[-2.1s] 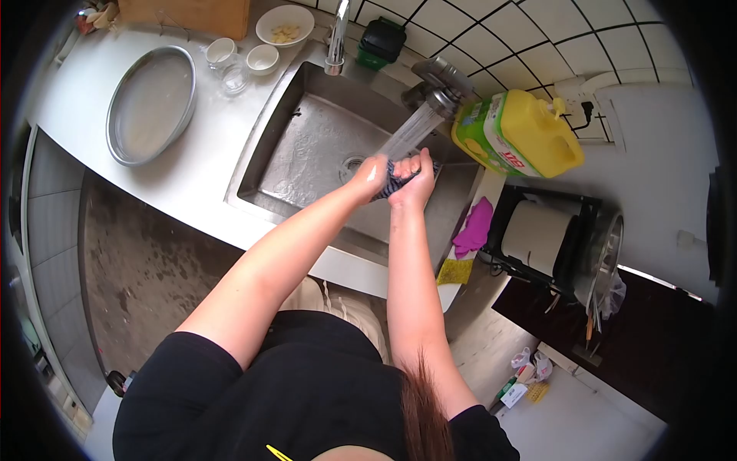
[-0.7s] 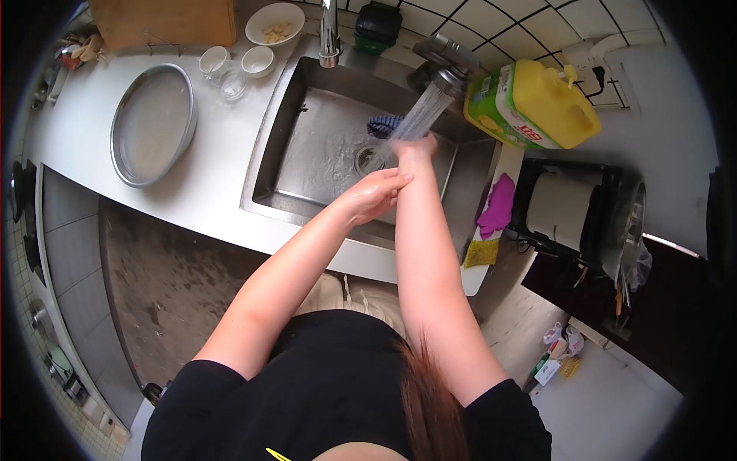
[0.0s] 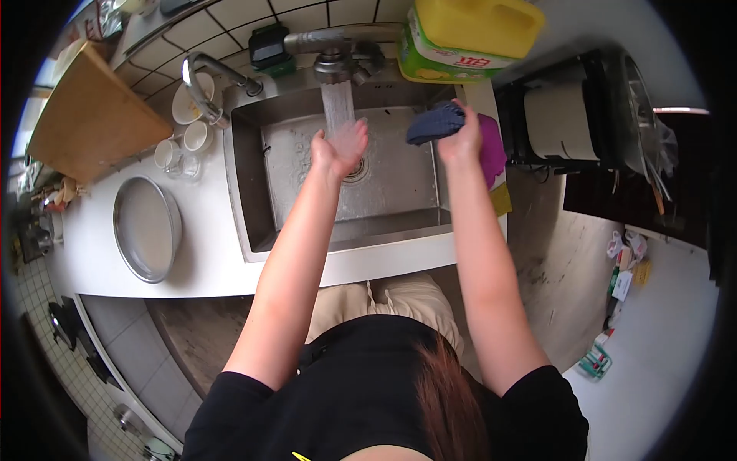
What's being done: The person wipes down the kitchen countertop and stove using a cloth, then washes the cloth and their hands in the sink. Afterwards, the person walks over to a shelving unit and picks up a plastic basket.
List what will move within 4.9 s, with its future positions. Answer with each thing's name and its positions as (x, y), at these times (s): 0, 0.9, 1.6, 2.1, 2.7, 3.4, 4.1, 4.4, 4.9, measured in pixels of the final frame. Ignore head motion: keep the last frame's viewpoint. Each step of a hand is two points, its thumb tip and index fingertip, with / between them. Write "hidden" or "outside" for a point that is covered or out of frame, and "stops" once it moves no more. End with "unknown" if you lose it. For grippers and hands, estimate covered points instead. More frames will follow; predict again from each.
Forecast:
dark blue striped cloth: (435, 123) (348, 139) (359, 171) (365, 174) (389, 196) (375, 195) (355, 200) (372, 189) (438, 156)
left hand: (321, 129)/(352, 121) (352, 115)/(374, 121) (352, 152)/(363, 154) (312, 183)/(316, 178) (359, 219)/(355, 202) (317, 209)/(315, 197) (353, 203)/(357, 204) (359, 216)/(384, 202) (342, 194)/(359, 197)
right hand: (469, 106)/(455, 99) (363, 113)/(359, 111) (378, 126)/(379, 159) (412, 157)/(405, 145) (389, 207)/(386, 191) (414, 190)/(407, 180) (369, 225)/(369, 205) (392, 222)/(391, 192) (488, 144)/(483, 124)

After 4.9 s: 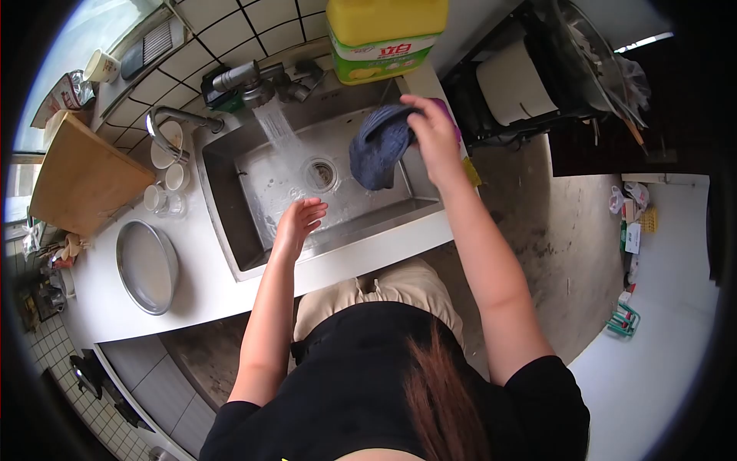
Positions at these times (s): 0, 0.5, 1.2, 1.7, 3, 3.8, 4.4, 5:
dark blue striped cloth: (380, 145) (411, 93) stops
left hand: (301, 201)/(319, 201) (302, 181)/(316, 177) outside (302, 55)/(339, 37) (313, 159)/(328, 150) (278, 148)/(298, 139) (277, 152)/(292, 145) (274, 141)/(280, 136)
right hand: (412, 118)/(402, 102) (472, 72)/(474, 59) outside (327, 45)/(323, 9) (320, 148)/(322, 161) (294, 155)/(282, 154) (272, 175)/(278, 155) (281, 158)/(287, 141)

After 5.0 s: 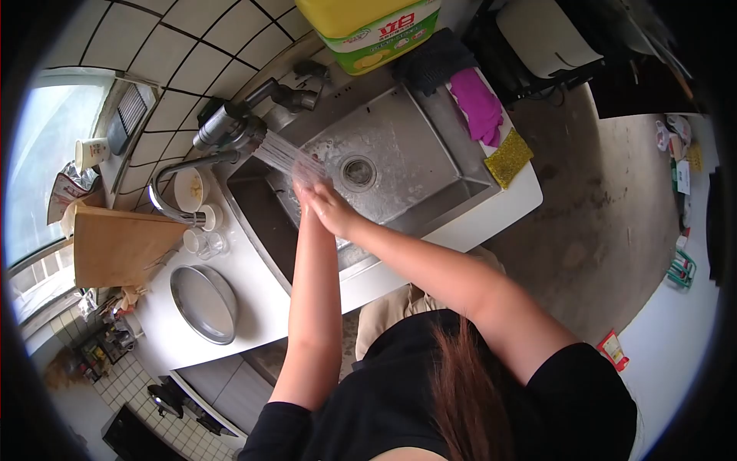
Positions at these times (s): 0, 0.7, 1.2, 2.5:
left hand: (294, 162)/(301, 150) (285, 178)/(312, 150) (293, 172)/(304, 155) (311, 168)/(334, 153)
right hand: (304, 187)/(306, 162) (316, 161)/(306, 157) (306, 195)/(296, 173) (292, 154)/(285, 149)

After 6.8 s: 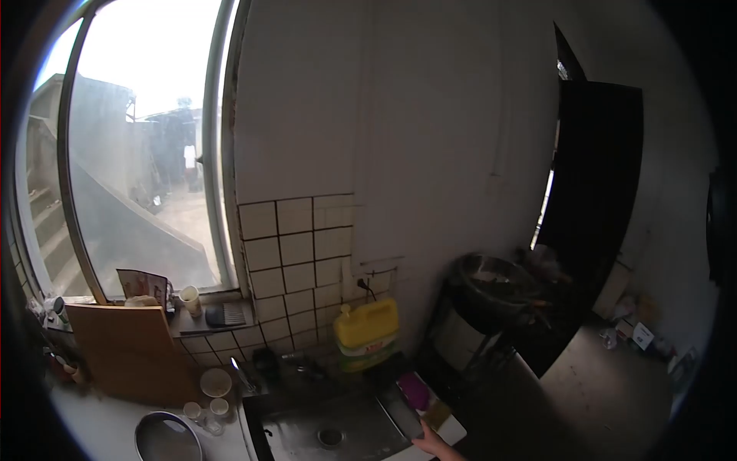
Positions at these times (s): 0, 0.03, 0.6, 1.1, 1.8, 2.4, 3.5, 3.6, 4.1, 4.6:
left hand: outside/(274, 460) outside/(274, 460) outside outside outside unknown
right hand: (413, 440)/(427, 421) (413, 440)/(427, 421) outside unknown

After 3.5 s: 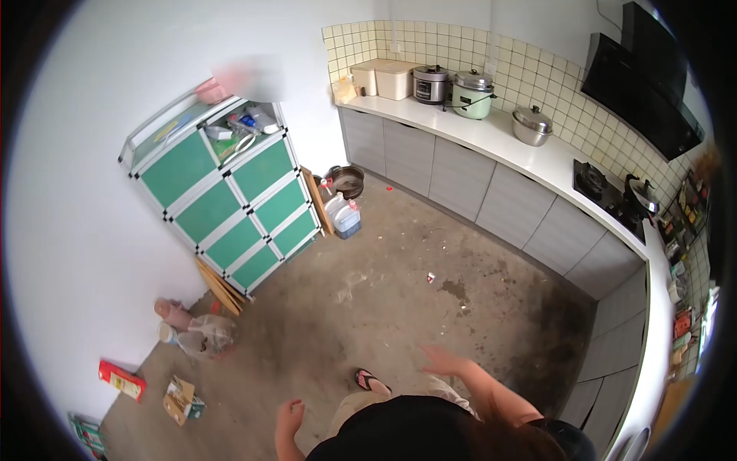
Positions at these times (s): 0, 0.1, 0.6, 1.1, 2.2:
pink plastic basket: (219, 88) (219, 88) (219, 88) (219, 88) (203, 119)
left hand: (301, 403)/(298, 401) (283, 378)/(282, 377) (255, 283)/(258, 283) (218, 153)/(218, 152) (201, 155)/(200, 156)
right hand: (419, 365)/(417, 344) (399, 338)/(398, 317) (360, 257)/(361, 249) (276, 115)/(277, 114) (241, 106)/(239, 107)

